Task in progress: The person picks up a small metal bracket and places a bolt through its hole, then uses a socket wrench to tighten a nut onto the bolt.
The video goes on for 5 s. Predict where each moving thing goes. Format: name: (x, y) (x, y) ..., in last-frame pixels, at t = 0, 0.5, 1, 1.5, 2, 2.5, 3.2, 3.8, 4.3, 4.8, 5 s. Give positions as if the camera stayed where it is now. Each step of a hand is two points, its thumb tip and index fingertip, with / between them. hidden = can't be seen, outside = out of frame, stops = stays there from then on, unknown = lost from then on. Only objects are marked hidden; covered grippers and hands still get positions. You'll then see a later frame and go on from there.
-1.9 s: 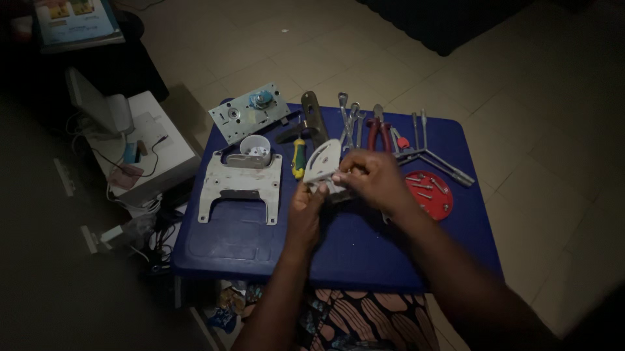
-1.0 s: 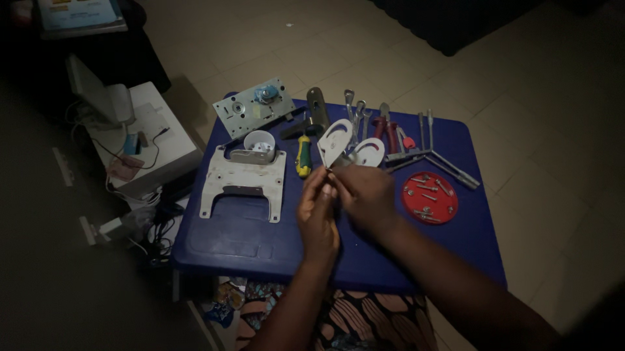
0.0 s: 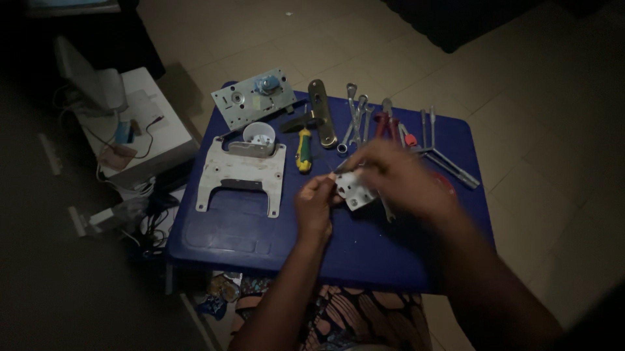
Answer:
white metal U-shaped bracket with curved slots: (354, 187) (358, 185) (356, 187) (342, 176) (333, 166) (333, 167) (341, 171) stops
left hand: (331, 177)/(337, 177) (331, 176)/(338, 179) (329, 176)/(335, 180) (321, 177)/(325, 173) (322, 179)/(322, 174) (321, 178)/(322, 175) (326, 176)/(331, 175) stops
right hand: (359, 175)/(351, 171) (372, 162)/(365, 156) (362, 176)/(354, 168) (345, 178)/(342, 168) (334, 175)/(339, 169) (332, 177)/(331, 167) (342, 180)/(341, 169) (343, 183)/(341, 170) (344, 184)/(348, 173) (345, 186)/(346, 174) (342, 187)/(344, 178)

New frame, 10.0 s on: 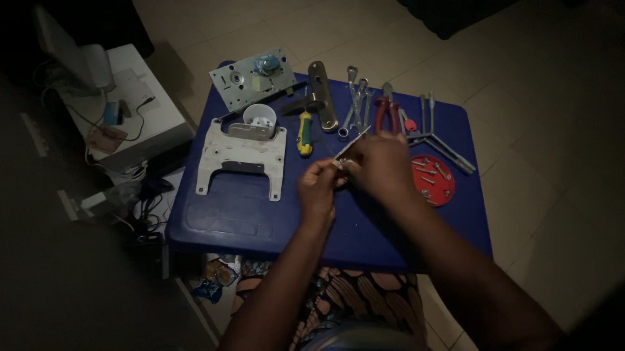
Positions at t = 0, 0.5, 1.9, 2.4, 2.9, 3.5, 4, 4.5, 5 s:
silver Y-shaped socket wrench: (433, 135) (433, 135) (433, 135) (433, 135) (433, 135) (433, 135) (433, 135) (436, 129) (463, 119)
right hand: (342, 165)/(350, 158) (341, 164)/(348, 157) (339, 167)/(351, 160) (353, 167)/(351, 160) (358, 165)/(352, 162) (357, 164)/(349, 154) (443, 120)/(442, 107) (436, 135)/(435, 123) (456, 118)/(456, 115)

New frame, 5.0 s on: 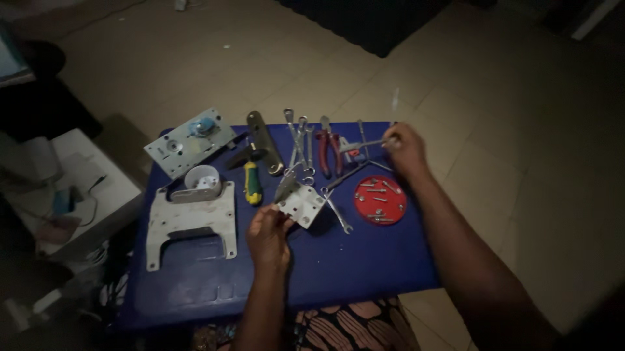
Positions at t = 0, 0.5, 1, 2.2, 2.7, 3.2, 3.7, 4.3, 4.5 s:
silver Y-shaped socket wrench: (393, 141) (393, 124) (380, 130) (329, 167) (334, 167) (340, 165) (381, 124) (361, 140) (348, 140)
right hand: (388, 141)/(386, 139) (378, 124)/(381, 116) (362, 144)/(365, 133) (323, 182)/(322, 173) (328, 181)/(325, 170) (330, 176)/(327, 161) (392, 97)/(378, 121) (367, 112)/(349, 130) (356, 140)/(324, 128)

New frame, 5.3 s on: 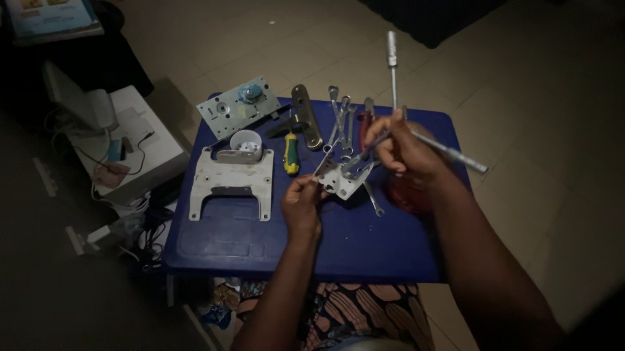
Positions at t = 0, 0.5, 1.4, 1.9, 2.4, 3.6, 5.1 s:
white metal U-shaped bracket with curved slots: (343, 179) (339, 181) (340, 181) (338, 180) (339, 180) (336, 169) (318, 160)
silver Y-shaped socket wrench: (395, 128) (394, 114) (404, 98) (401, 115) (402, 140) (397, 149) (377, 147)
left hand: (313, 179)/(315, 177) (313, 179)/(316, 178) (313, 180)/(317, 179) (310, 180)/(313, 178) (311, 180)/(314, 178) (314, 173)/(311, 163) (295, 159)/(291, 157)
right hand: (397, 109)/(371, 146) (381, 112)/(375, 105) (415, 109)/(408, 72) (399, 117)/(386, 112) (393, 136)/(392, 135) (386, 147)/(388, 151) (394, 165)/(375, 120)

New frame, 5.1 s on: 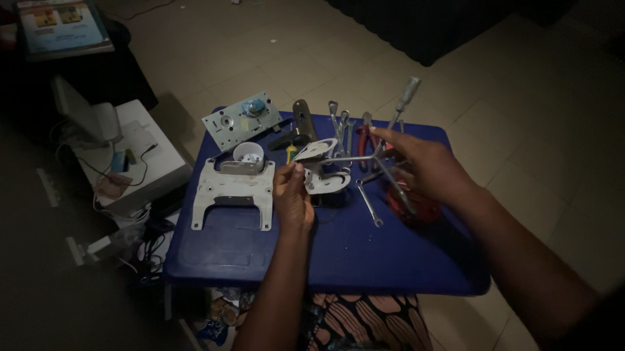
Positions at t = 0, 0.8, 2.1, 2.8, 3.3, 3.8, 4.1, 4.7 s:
silver Y-shaped socket wrench: (376, 157) (377, 145) (376, 151) (371, 157) (378, 160) (377, 179) (379, 181) (359, 155)
left hand: (297, 169)/(293, 167) (303, 168)/(297, 166) (299, 170)/(294, 168) (294, 169)/(289, 168) (299, 169)/(295, 165) (280, 167)/(297, 143) (281, 162)/(296, 141) (278, 164)/(292, 144)
right hand: (393, 174)/(374, 131) (382, 149)/(375, 164) (378, 153)/(368, 146) (381, 156)/(360, 169) (364, 178)/(389, 140) (349, 202)/(341, 178) (362, 146)/(348, 177) (387, 170)/(378, 144)

